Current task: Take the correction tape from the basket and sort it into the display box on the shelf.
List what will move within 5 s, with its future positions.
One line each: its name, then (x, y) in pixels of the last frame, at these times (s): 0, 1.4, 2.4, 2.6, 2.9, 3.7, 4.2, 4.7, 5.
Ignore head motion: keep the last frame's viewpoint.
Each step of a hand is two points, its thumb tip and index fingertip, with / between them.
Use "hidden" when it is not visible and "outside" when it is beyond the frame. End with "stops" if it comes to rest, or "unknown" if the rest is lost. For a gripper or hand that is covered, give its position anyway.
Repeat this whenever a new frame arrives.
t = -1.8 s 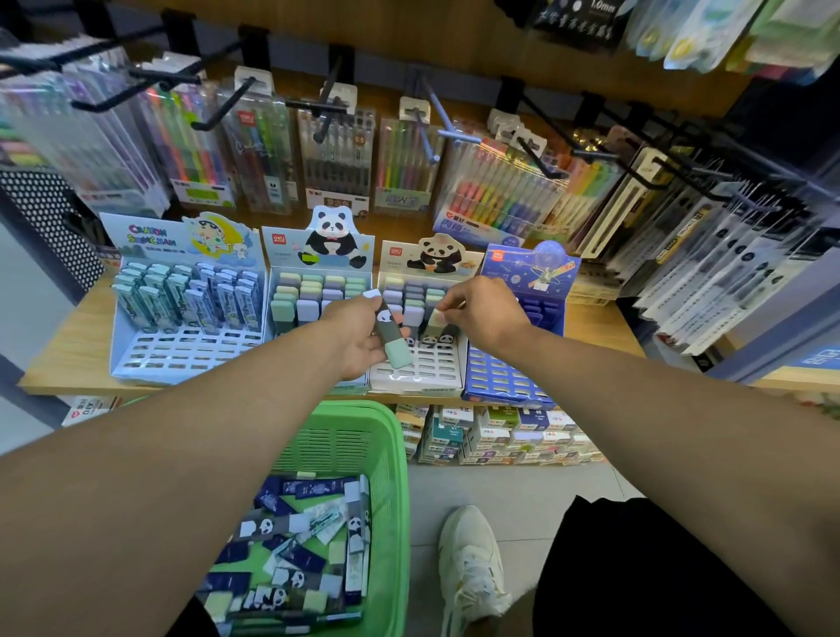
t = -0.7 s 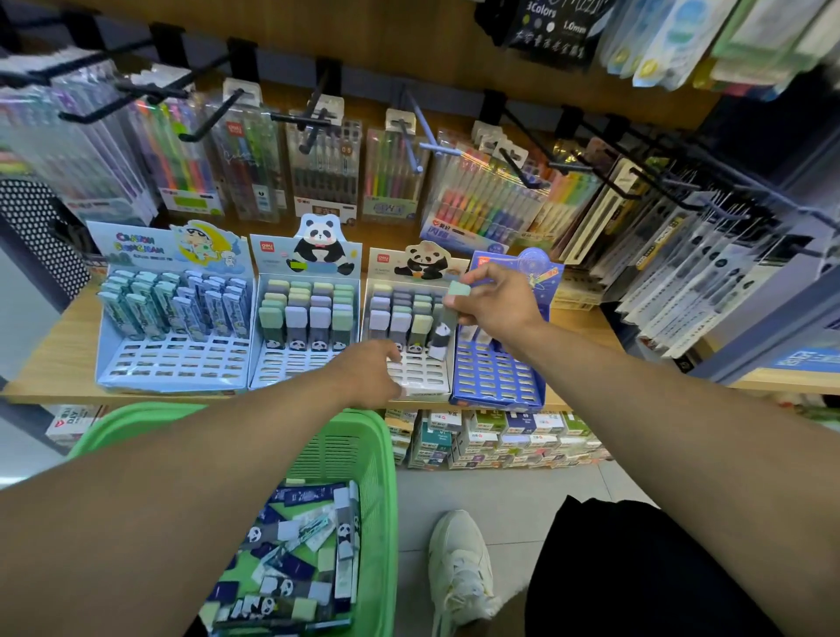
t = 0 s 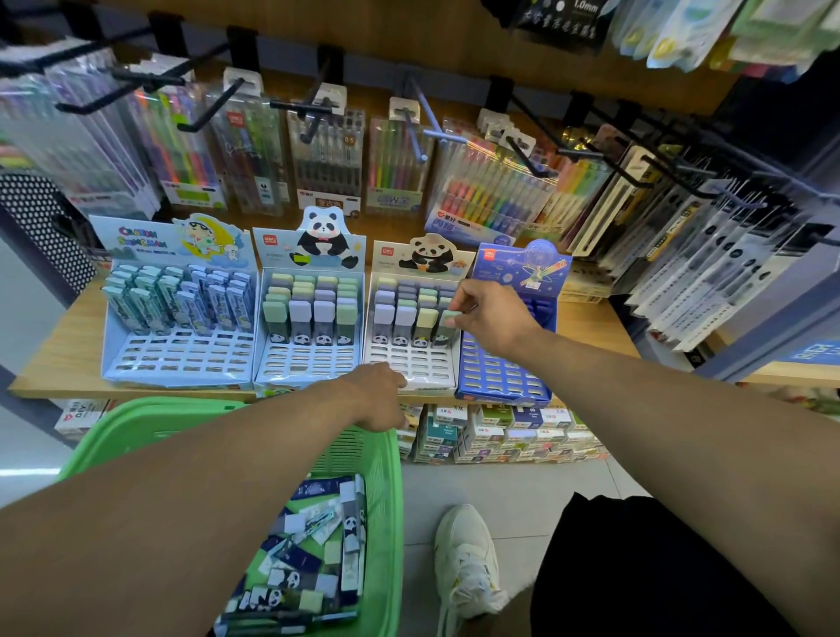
bunch of panda correction tapes: hidden hidden hidden hidden (263, 599) (271, 582) (278, 599) (290, 449) (326, 386)
blue cartoon correction tape: hidden hidden hidden hidden hidden (273, 615) (291, 619) (330, 487) (361, 378)
left hand: (412, 416)/(407, 369) (247, 553)/(253, 522) (228, 630)/(228, 614) (224, 636)/(220, 631) (230, 634)/(218, 627) (290, 519)/(292, 547) (297, 549)/(297, 572) (299, 404)/(298, 429) (326, 326)/(333, 353)
right hand: (451, 319)/(454, 315) (321, 415)/(318, 416) (289, 603)/(283, 552) (285, 615)/(276, 566) (275, 622)/(280, 570) (244, 576)/(257, 569) (259, 593)/(274, 597) (279, 429)/(323, 449) (323, 359)/(354, 371)

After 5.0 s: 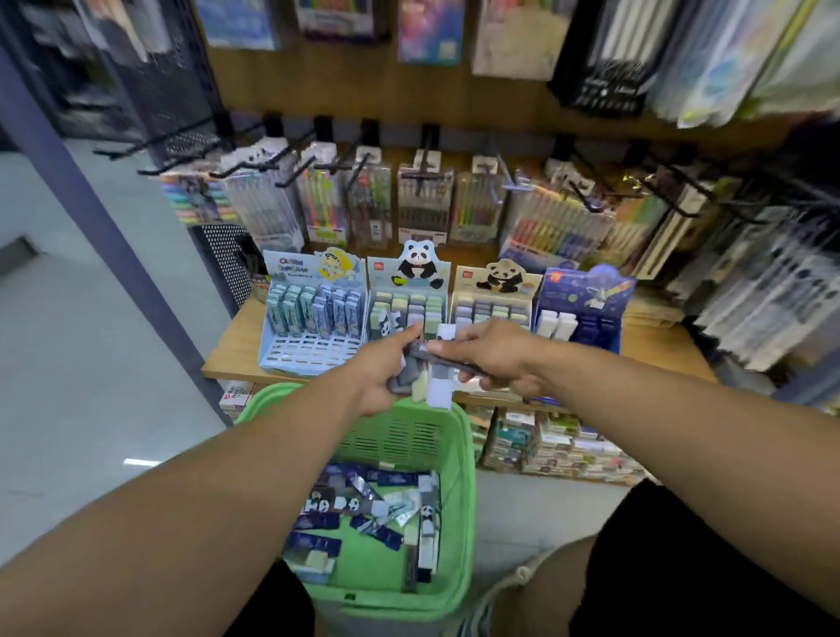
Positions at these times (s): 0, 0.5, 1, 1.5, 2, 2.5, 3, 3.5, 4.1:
bunch of panda correction tapes: (424, 368) (434, 351) (399, 358) (362, 365) (308, 372) (301, 372) (302, 372) (303, 372) (310, 371)
blue cartoon correction tape: (450, 363) (472, 327) (477, 325) (427, 283) (352, 291) (333, 310) (334, 315) (334, 319) (346, 311)
left hand: (425, 324)/(429, 344) (467, 321)/(469, 343) (419, 340)/(413, 342) (381, 351)/(380, 354) (323, 349)/(319, 351) (316, 350)/(313, 354) (315, 350)/(312, 351) (317, 351)/(315, 353) (323, 353)/(321, 355)
right hand: (424, 345)/(444, 358) (456, 293)/(457, 323) (465, 312)/(450, 299) (420, 289)/(412, 304) (348, 296)/(349, 259) (338, 303)/(332, 298) (337, 299)/(336, 298) (352, 313)/(340, 311) (342, 309)/(339, 289)

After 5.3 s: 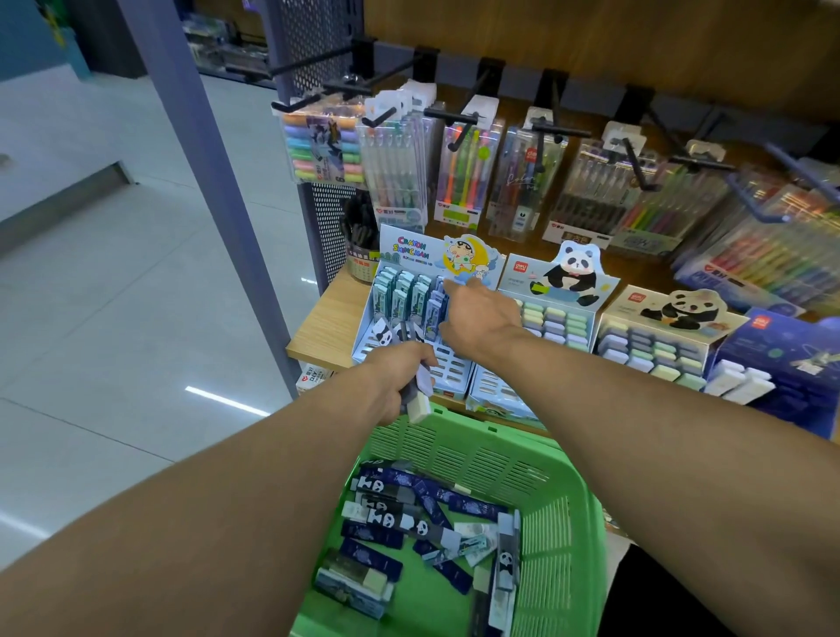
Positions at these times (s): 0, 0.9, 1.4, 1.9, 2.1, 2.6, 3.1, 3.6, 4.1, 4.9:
bunch of panda correction tapes: (415, 386) (411, 384) (410, 385) (407, 384) (408, 384) (399, 380) (402, 381) (398, 379) stops
left hand: (434, 366)/(429, 369) (429, 364)/(424, 367) (427, 363)/(423, 367) (426, 365)/(422, 368) (426, 364)/(421, 367) (415, 360)/(409, 363) (416, 360)/(411, 363) (411, 358)/(404, 361) (412, 357)/(406, 358) (410, 352)/(402, 352)
right hand: (450, 321)/(451, 281) (451, 318)/(445, 276) (453, 311)/(442, 270) (452, 313)/(442, 270) (444, 316)/(435, 280) (430, 313)/(420, 280) (421, 313)/(426, 279) (401, 312)/(407, 271) (406, 310)/(405, 278) (430, 293)/(415, 257)

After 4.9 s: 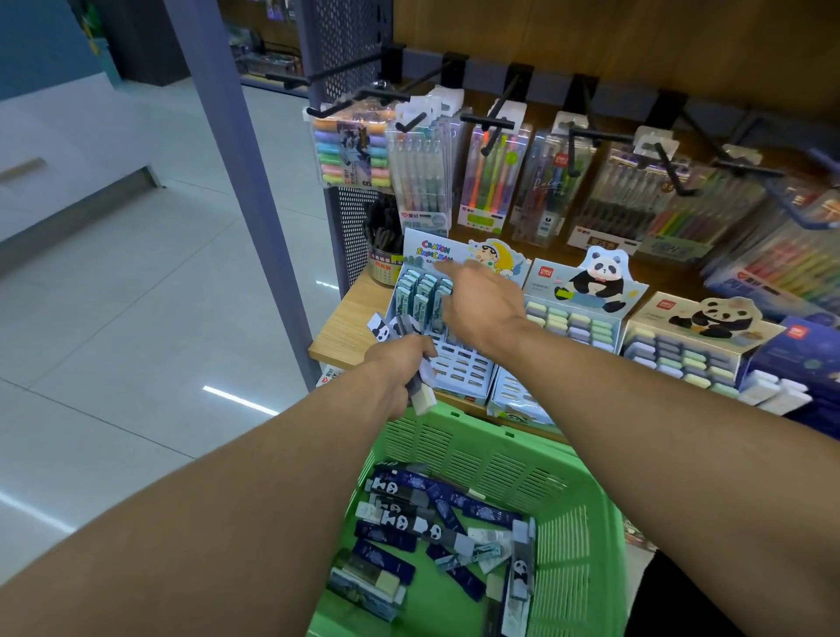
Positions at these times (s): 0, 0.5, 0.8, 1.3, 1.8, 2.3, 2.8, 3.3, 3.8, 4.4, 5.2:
bunch of panda correction tapes: (417, 378) (498, 384) (532, 398) (496, 397) (524, 406) (543, 404) (545, 403) (563, 403) (549, 391) (540, 397) (662, 425)
lavender capped panda correction tape: hidden (538, 378) (586, 387) (647, 384) (669, 397) (653, 379) (653, 381) (645, 382) hidden hidden hidden
white correction tape: hidden hidden hidden hidden hidden hidden hidden (596, 417) (587, 373) (625, 370) (778, 419)
left hand: (433, 356)/(426, 356) (553, 373)/(522, 373) (597, 382)/(542, 372) (538, 372)/(500, 362) (561, 379)/(549, 384) (592, 383)/(555, 376) (595, 377)/(561, 373) (598, 380)/(589, 388) (572, 363)/(576, 364) (572, 365)/(570, 374) (706, 365)/(700, 412)
right hand: (454, 297)/(440, 261) (526, 350)/(542, 359) (570, 362)/(600, 366) (611, 369)/(605, 367) (680, 397)/(673, 379) (663, 368)/(659, 368) (656, 366)/(651, 364) (664, 369)/(651, 371) (580, 411)/(600, 404) (629, 380)/(613, 368) (795, 391)/(800, 388)

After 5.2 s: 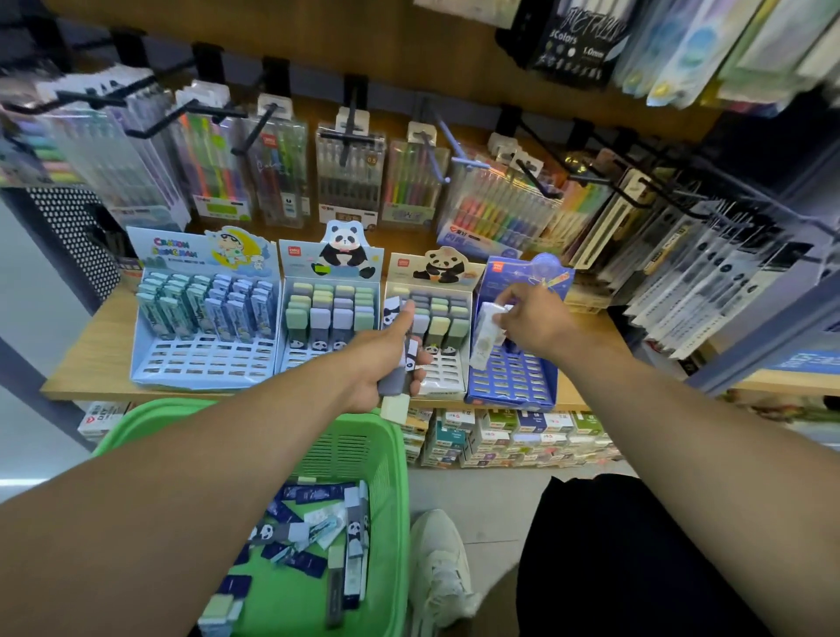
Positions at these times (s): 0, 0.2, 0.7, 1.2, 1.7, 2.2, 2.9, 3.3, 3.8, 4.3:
bunch of panda correction tapes: (398, 364) (403, 365) (404, 367) (409, 367) (404, 361) (384, 353) (363, 356) (359, 353) stops
white correction tape: (487, 335) (488, 324) (488, 326) (486, 325) (485, 325) (493, 308) hidden hidden hidden hidden
lavender capped panda correction tape: hidden hidden hidden (419, 349) (420, 348) (406, 327) (422, 333) stops
grey-green capped panda correction tape: hidden hidden hidden hidden hidden (390, 341) (373, 350) (368, 345) (371, 340) (374, 340)
left hand: (415, 306)/(425, 345) (418, 313)/(429, 345) (432, 330)/(432, 347) (426, 338)/(435, 352) (423, 346)/(425, 350) (408, 332)/(404, 330) (372, 337)/(378, 336) (368, 334)/(376, 336) (379, 330)/(381, 334) (379, 327)/(380, 331)
right hand: (497, 311)/(499, 308) (510, 320)/(507, 317) (508, 321)/(499, 318) (500, 306)/(495, 305) (505, 312)/(497, 304) (411, 357)/(423, 350) (426, 322)/(433, 318) (432, 321)/(425, 322) (444, 314)/(427, 313) (429, 318)/(426, 320)

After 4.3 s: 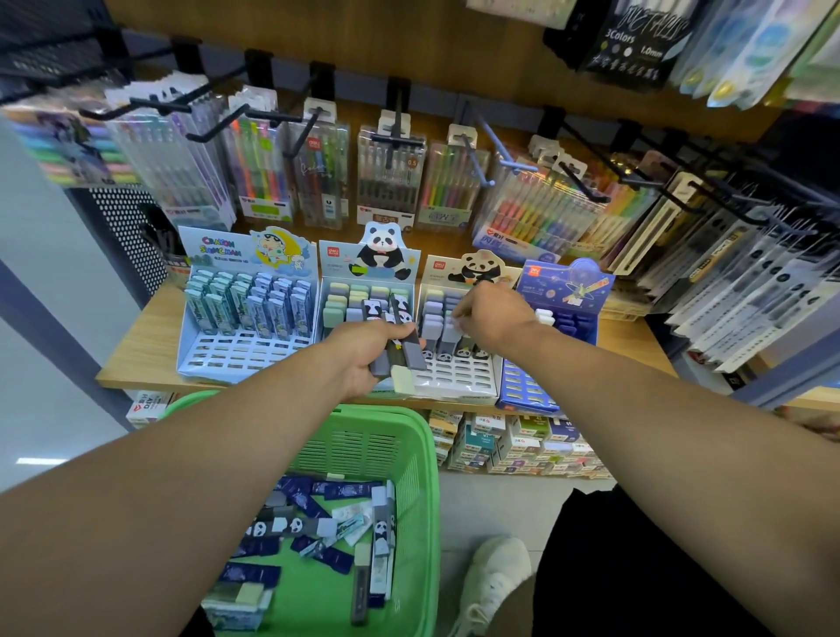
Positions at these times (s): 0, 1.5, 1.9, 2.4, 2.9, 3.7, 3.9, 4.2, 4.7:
bunch of panda correction tapes: (396, 349) (405, 367) (406, 364) (410, 360) hidden hidden hidden hidden hidden
grey-green capped panda correction tape: (409, 341) (481, 339) (473, 338) (470, 339) (470, 340) (470, 342) (470, 342) (470, 342) hidden
cream capped panda correction tape: hidden (414, 372) (414, 368) (419, 360) (451, 331) (496, 343) (494, 343) (489, 345) hidden
grey capped panda correction tape: hidden (390, 360) (391, 364) (393, 362) (400, 358) (403, 360) (405, 360) (414, 362) (459, 345)
left hand: (415, 329)/(415, 332) (416, 343)/(418, 345) (404, 342)/(407, 340) (410, 337)/(414, 336) (412, 333)/(420, 331) (412, 349)/(421, 350) (410, 344)/(422, 350) (421, 343)/(430, 351) (458, 340)/(469, 340)
right hand: (463, 320)/(459, 323) (489, 333)/(487, 329) (486, 327)/(473, 325) (480, 326)/(473, 324) (476, 334)/(470, 330) (509, 338)/(505, 334) (507, 334)/(499, 332) (510, 330)/(498, 329) (479, 373)/(483, 372)

